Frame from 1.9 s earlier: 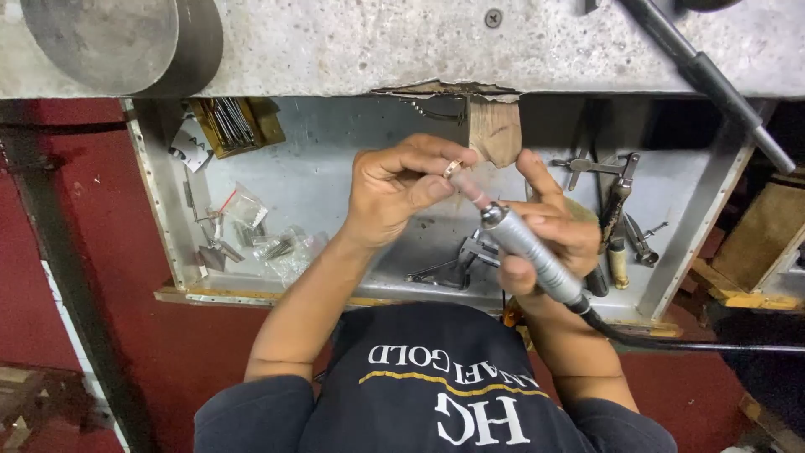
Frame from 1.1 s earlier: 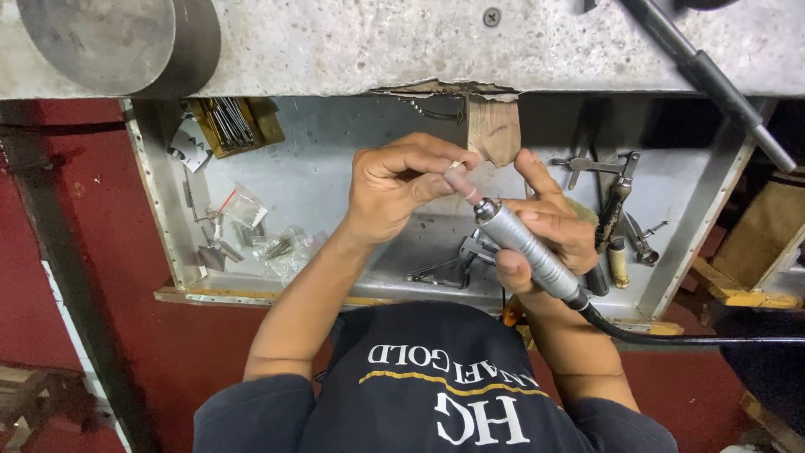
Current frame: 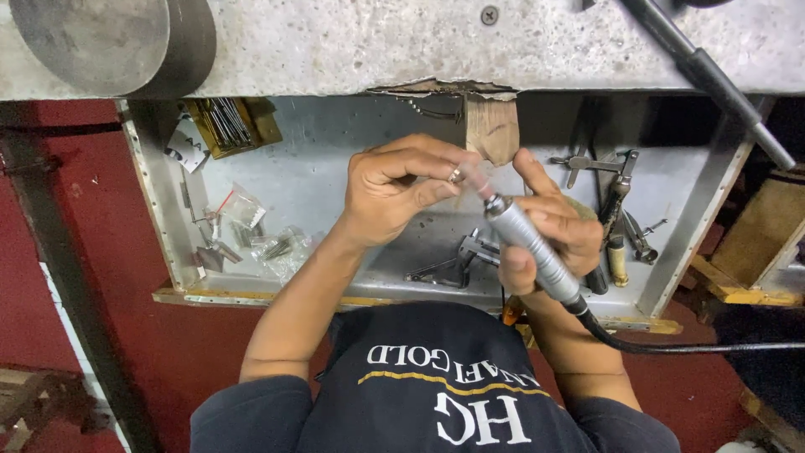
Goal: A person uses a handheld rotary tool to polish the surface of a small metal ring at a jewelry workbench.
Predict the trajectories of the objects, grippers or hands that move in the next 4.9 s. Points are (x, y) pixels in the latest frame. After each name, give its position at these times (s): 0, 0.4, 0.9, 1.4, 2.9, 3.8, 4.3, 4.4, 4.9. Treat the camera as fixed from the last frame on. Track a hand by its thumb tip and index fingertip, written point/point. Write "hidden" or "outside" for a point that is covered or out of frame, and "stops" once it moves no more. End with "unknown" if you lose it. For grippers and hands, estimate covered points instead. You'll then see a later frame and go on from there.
left hand: (460, 190)/(456, 176) (460, 195)/(458, 181) (454, 182)/(451, 172) (452, 183)/(450, 175) (451, 174)/(452, 168) stops
right hand: (508, 246)/(532, 224) (530, 243)/(548, 218) (537, 246)/(549, 219) (521, 252)/(528, 215) (518, 239)/(538, 216) (513, 244)/(526, 223) (512, 246)/(529, 225) (520, 244)/(535, 223) (522, 238)/(535, 218)

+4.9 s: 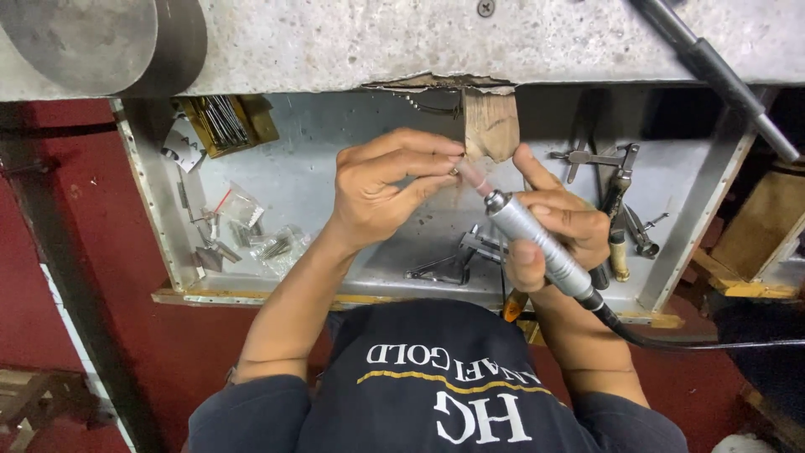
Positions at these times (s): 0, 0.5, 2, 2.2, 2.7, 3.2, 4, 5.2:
small metal ring: (457, 170) (463, 163) (457, 164) (456, 165) (457, 166) (453, 166) (457, 168) (437, 160)
left hand: (453, 175)/(455, 166) (454, 171)/(456, 165) (454, 175)/(450, 162) (455, 173)/(454, 162) (454, 172)/(453, 163) (455, 171)/(452, 166) (455, 170)/(451, 165) (440, 158)/(442, 153)
right hand: (521, 235)/(534, 215) (517, 243)/(524, 218) (534, 231)/(554, 213) (516, 234)/(537, 213) (520, 234)/(536, 210) (514, 239)/(528, 217) (509, 246)/(529, 224) (533, 247)/(555, 219)

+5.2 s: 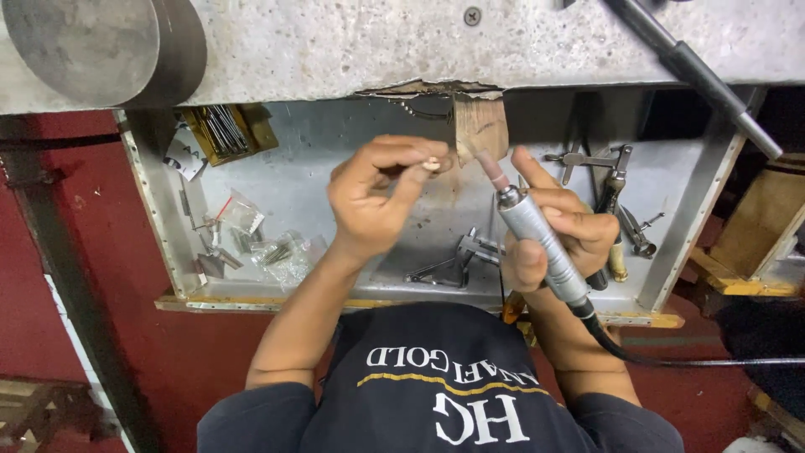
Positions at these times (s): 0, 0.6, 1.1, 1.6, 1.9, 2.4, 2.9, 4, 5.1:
small metal ring: (431, 164) (444, 172) (450, 173) stops
silver rotary tool handpiece: (540, 244) (571, 223) (562, 217) (553, 225) (553, 229) (555, 227) (553, 228) stops
left hand: (434, 161)/(436, 156) (447, 187)/(427, 137) (444, 184)/(439, 176) (444, 178)/(440, 172) (446, 180)/(443, 172) (443, 180)/(441, 174) (444, 182)/(439, 174) (443, 180)/(437, 178) (448, 184)/(442, 171)
right hand: (527, 247)/(548, 219) (559, 227)/(567, 193) (552, 225)/(545, 194) (547, 227)/(556, 206) (543, 234)/(536, 213) (541, 230)/(524, 204) (539, 230)/(525, 205) (544, 234)/(554, 208) (544, 238)/(532, 218)

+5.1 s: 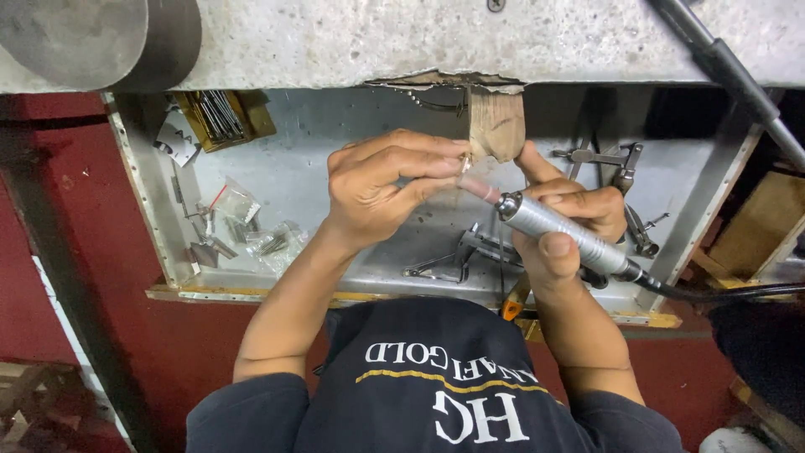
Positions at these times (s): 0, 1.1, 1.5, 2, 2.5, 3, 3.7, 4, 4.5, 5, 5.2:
small metal ring: (464, 165) (462, 167) (461, 168) (458, 169) (459, 170) (458, 169) (453, 153) (453, 156) stops
silver rotary tool handpiece: (563, 233) (567, 227) (560, 233) (562, 227) (563, 228) (565, 233) (543, 240) (541, 240) (542, 241) stops
left hand: (457, 178)/(453, 164) (457, 178)/(451, 170) (452, 177)/(447, 172) (448, 176)/(442, 174) (448, 177)/(442, 174) (455, 177)/(448, 171) (459, 147)/(444, 143) (459, 148)/(441, 146) (463, 150)/(442, 154) (452, 149)/(440, 159) (457, 150)/(440, 164)
right hand: (555, 237)/(542, 216) (563, 232)/(567, 203) (550, 236)/(560, 214) (556, 233)/(558, 206) (557, 232)/(563, 210) (549, 245)/(549, 210) (535, 244)/(557, 211) (533, 239)/(559, 217) (535, 235)/(556, 215) (536, 252)/(552, 222) (531, 242)/(543, 213)

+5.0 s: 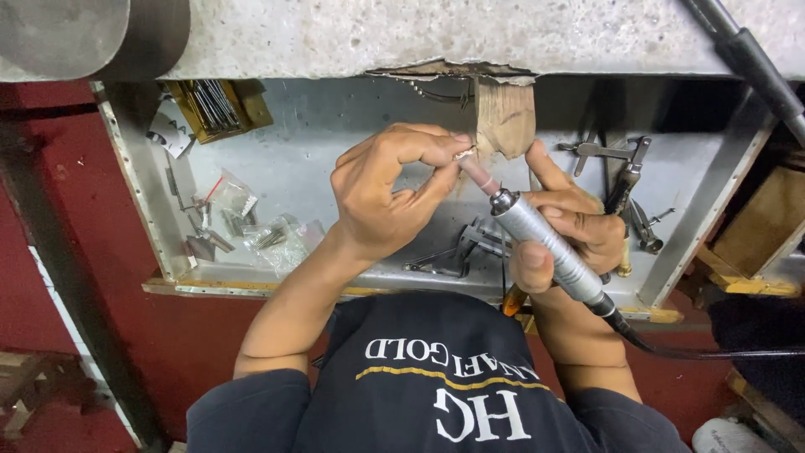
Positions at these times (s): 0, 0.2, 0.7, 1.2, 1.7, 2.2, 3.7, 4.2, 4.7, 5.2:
left hand: (456, 144)/(444, 155) (461, 145)/(444, 160) (470, 154)/(446, 160) (458, 152)/(441, 166) (463, 153)/(442, 167) (466, 155)/(441, 169) (462, 153)/(436, 171) (469, 156)/(435, 171) (459, 151)/(433, 173) (468, 150)/(444, 140)
right hand: (541, 251)/(558, 220) (536, 241)/(549, 211) (545, 241)/(569, 220) (532, 252)/(535, 218) (540, 246)/(557, 214) (542, 250)/(552, 219) (536, 248)/(542, 207) (541, 247)/(543, 206) (539, 250)/(544, 209) (543, 240)/(564, 216)

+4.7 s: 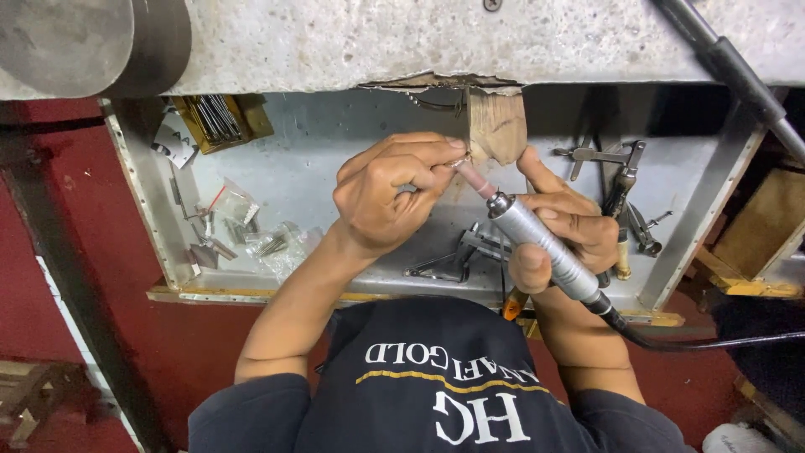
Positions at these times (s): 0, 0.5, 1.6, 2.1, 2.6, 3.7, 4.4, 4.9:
silver rotary tool handpiece: (541, 247) (545, 244) (570, 235) (568, 236) (564, 239) (557, 236) stops
left hand: (454, 157)/(428, 179) (463, 156)/(438, 146) (458, 174)/(456, 163) (453, 172)/(454, 161) (453, 174)/(456, 163) (464, 171)/(462, 161) stops
right hand: (535, 252)/(539, 212) (538, 243)/(558, 218) (564, 238)/(584, 211) (555, 230)/(577, 209) (553, 242)/(539, 201) (539, 241)/(554, 213) stops

